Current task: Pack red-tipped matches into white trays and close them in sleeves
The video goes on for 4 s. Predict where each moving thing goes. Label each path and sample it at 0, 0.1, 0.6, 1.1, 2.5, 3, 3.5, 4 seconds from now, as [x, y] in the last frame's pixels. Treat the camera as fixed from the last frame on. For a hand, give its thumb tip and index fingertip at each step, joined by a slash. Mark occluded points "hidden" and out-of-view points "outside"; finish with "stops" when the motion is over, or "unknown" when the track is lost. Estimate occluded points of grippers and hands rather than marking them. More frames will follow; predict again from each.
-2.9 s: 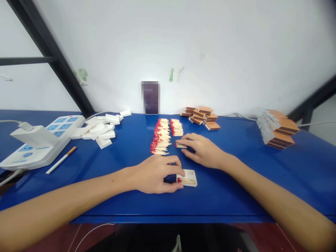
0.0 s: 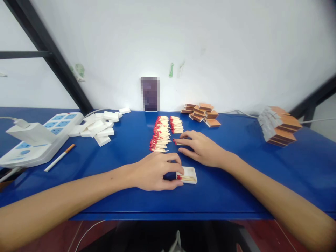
right hand: [181, 150]/[174, 143] [181, 150]/[175, 143] [181, 150]/[175, 143] [181, 150]/[175, 142] [178, 148]/[177, 142] [179, 148]/[174, 136] [179, 148]/[175, 136] [180, 146]/[175, 139]

